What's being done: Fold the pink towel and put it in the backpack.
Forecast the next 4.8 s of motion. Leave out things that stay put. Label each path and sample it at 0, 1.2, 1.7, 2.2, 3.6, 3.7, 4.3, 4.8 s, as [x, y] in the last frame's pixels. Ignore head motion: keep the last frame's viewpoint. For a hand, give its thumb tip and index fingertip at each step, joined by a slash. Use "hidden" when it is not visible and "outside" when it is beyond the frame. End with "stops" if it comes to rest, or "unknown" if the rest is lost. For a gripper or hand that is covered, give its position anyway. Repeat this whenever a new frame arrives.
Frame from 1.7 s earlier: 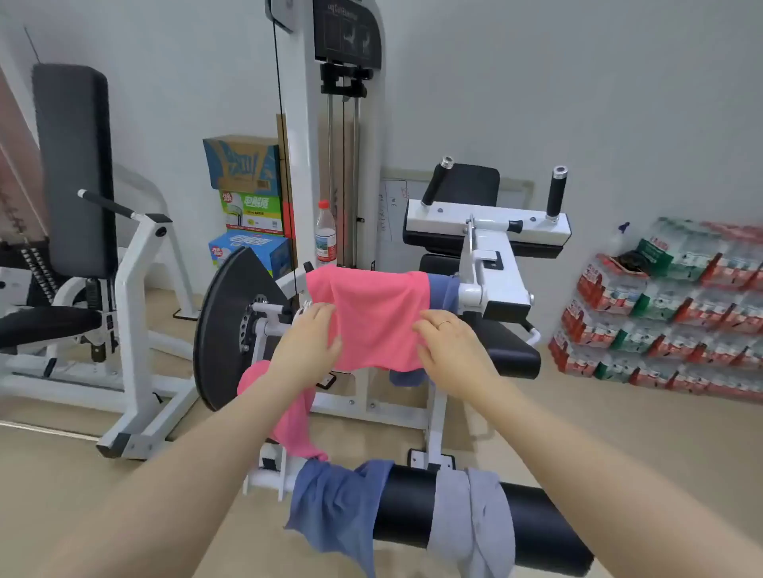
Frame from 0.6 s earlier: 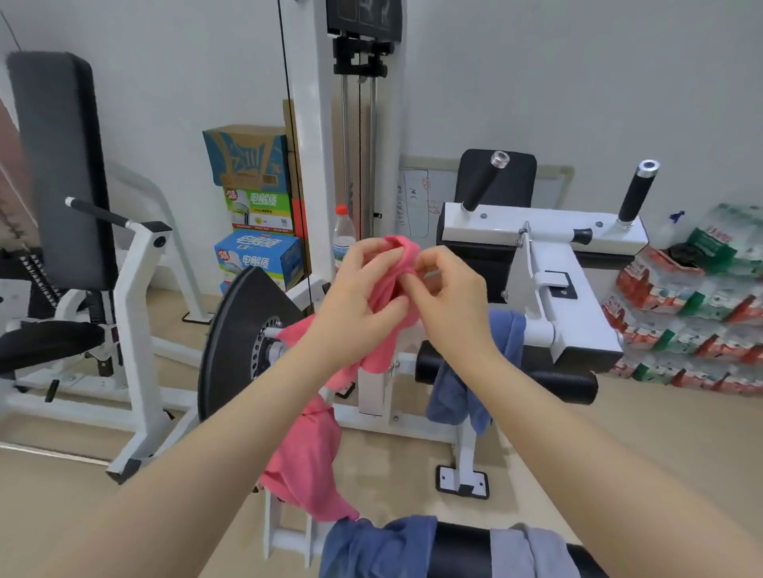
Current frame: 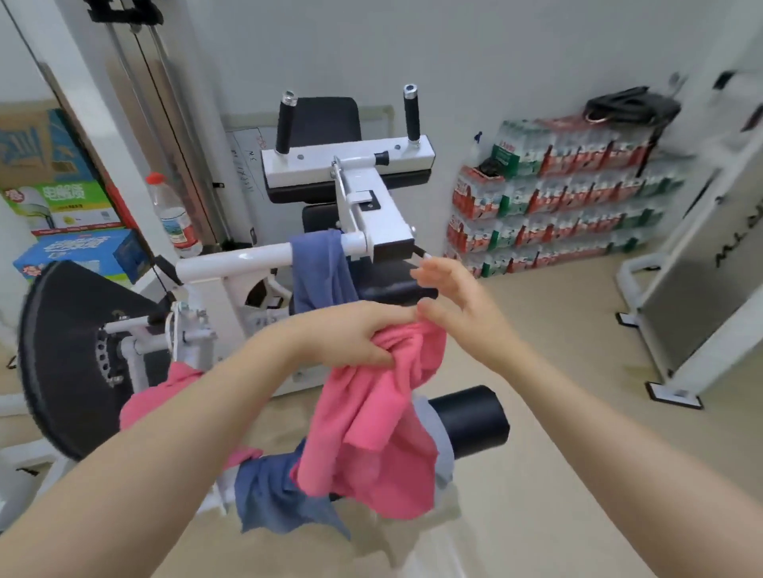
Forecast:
pink towel: [376, 423] [649, 202] [627, 169] [602, 126] [542, 134] stops
left hand: [398, 360]/[447, 331] [642, 174]/[634, 169] [618, 142]/[611, 145] [585, 108]/[581, 113] [507, 128]/[510, 139] [507, 130]/[508, 136] [522, 113]/[516, 115] [562, 117]/[550, 118]
right hand: [410, 302]/[413, 266] [672, 178]/[676, 178] [654, 146]/[652, 145] [627, 105]/[622, 107] [517, 119]/[514, 120] [517, 119]/[516, 120] [541, 115]/[535, 111] [565, 123]/[562, 122]

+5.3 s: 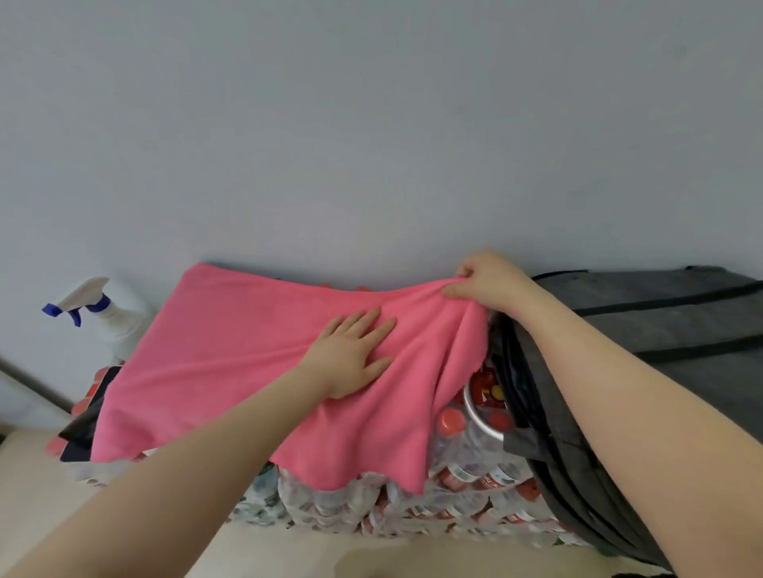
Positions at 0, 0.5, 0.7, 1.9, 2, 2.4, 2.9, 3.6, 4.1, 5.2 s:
pink towel: [304, 364] [289, 368] [287, 374] [172, 355] [164, 353] [152, 371] [122, 384] outside [257, 448] [279, 365]
left hand: [393, 359]/[395, 313] [364, 324]/[361, 296] [266, 308]/[269, 294] [154, 235]/[164, 240] [147, 234]/[166, 236] [121, 252]/[150, 249] [102, 252]/[113, 263] outside [102, 342]/[125, 359] [250, 313]/[251, 279]
right hand: [442, 293]/[463, 293] [413, 257]/[411, 253] [306, 251]/[304, 244] [155, 252]/[157, 253] [145, 244]/[152, 246] [133, 250]/[143, 259] [123, 250]/[148, 282] [378, 442]/[395, 429] [401, 367]/[397, 357] [301, 325]/[320, 285]

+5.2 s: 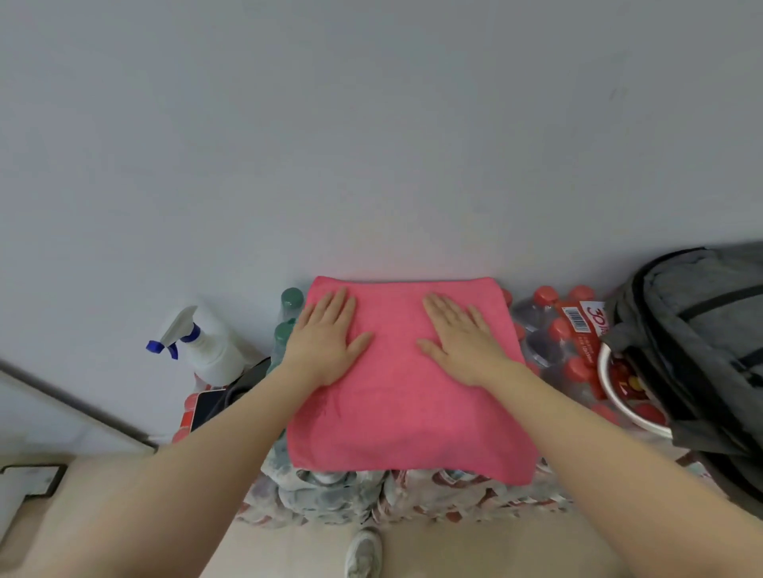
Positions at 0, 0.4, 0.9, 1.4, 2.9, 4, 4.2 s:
pink towel: [403, 379] [413, 387] [415, 395] [421, 409] [425, 356] [425, 356] [434, 354]
left hand: [373, 330]/[352, 292] [301, 371]/[291, 351] [304, 470]/[312, 459] [308, 471]/[288, 471] [330, 301]/[329, 303] [405, 403]/[383, 305] [421, 339]/[402, 295]
right hand: [419, 336]/[426, 291] [505, 386]/[517, 349] [528, 452]/[534, 438] [549, 477]/[548, 457] [517, 297]/[513, 307] [486, 322]/[503, 295] [506, 333]/[524, 326]

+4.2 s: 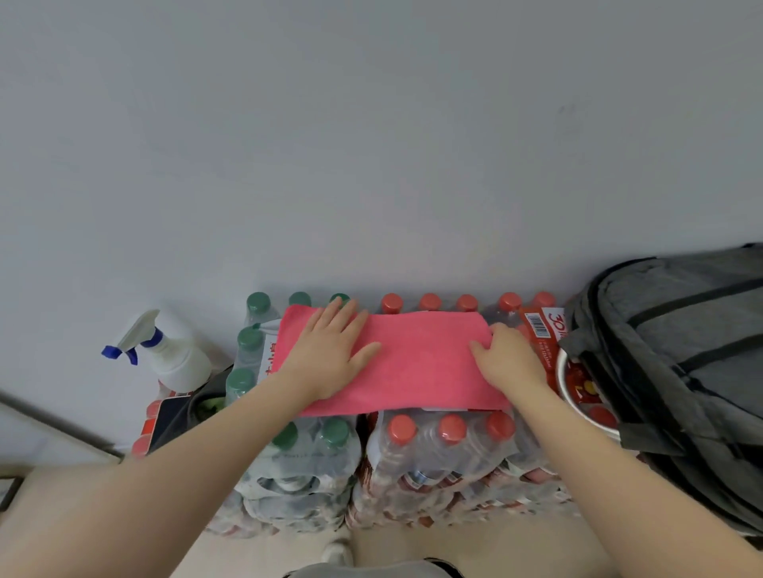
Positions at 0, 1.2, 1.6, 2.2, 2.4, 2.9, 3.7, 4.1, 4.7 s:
pink towel: [399, 360] [422, 355] [413, 357] [414, 349] [425, 348] [470, 357] [456, 342] [464, 367] [464, 367]
gray backpack: [677, 375] [677, 375] [677, 375] [677, 375] [677, 375] [677, 375] [677, 375] [677, 375] outside
left hand: [382, 344]/[368, 300] [421, 332]/[435, 317] [391, 313]/[380, 304] [390, 303]/[390, 311] [414, 297]/[416, 304] [463, 326]/[480, 328] [462, 405]/[460, 299] [553, 337]/[581, 291] [611, 337]/[689, 308]
right hand: [471, 339]/[489, 331] [438, 333]/[438, 320] [417, 357]/[427, 305] [434, 346]/[427, 304] [434, 328]/[423, 304] [485, 311]/[488, 328] [466, 380]/[469, 340] [593, 373]/[608, 341] [746, 434]/[756, 412]

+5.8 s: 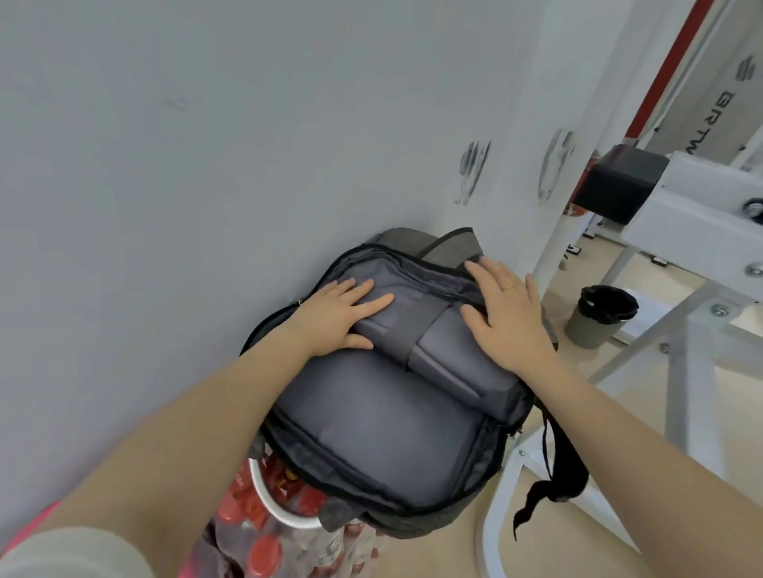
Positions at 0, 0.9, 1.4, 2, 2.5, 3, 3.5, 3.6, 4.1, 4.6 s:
pink towel: [36, 527] [36, 527] [131, 556] [295, 393] [382, 366] [368, 359] [340, 339] [345, 339] [353, 343] [347, 346]
gray backpack: [399, 375] [419, 384] [432, 387] [435, 378] [410, 379] [398, 378] [397, 377] [399, 375] [392, 375] [378, 385]
left hand: [374, 339]/[390, 287] [169, 435]/[178, 402] [141, 520]/[35, 549] [278, 358]/[273, 333] [379, 345]/[351, 307] [344, 384]/[364, 381] [361, 355]/[350, 321] [362, 352]/[353, 318] [338, 359]/[351, 331] [309, 402]/[313, 377]
right hand: [460, 301]/[464, 262] [355, 339]/[320, 299] [361, 338]/[330, 298] [372, 338]/[367, 318] [387, 301]/[380, 274] [400, 355]/[381, 303] [407, 355]/[395, 302] [412, 358]/[398, 307] [406, 360]/[394, 307] [365, 350]/[372, 308]

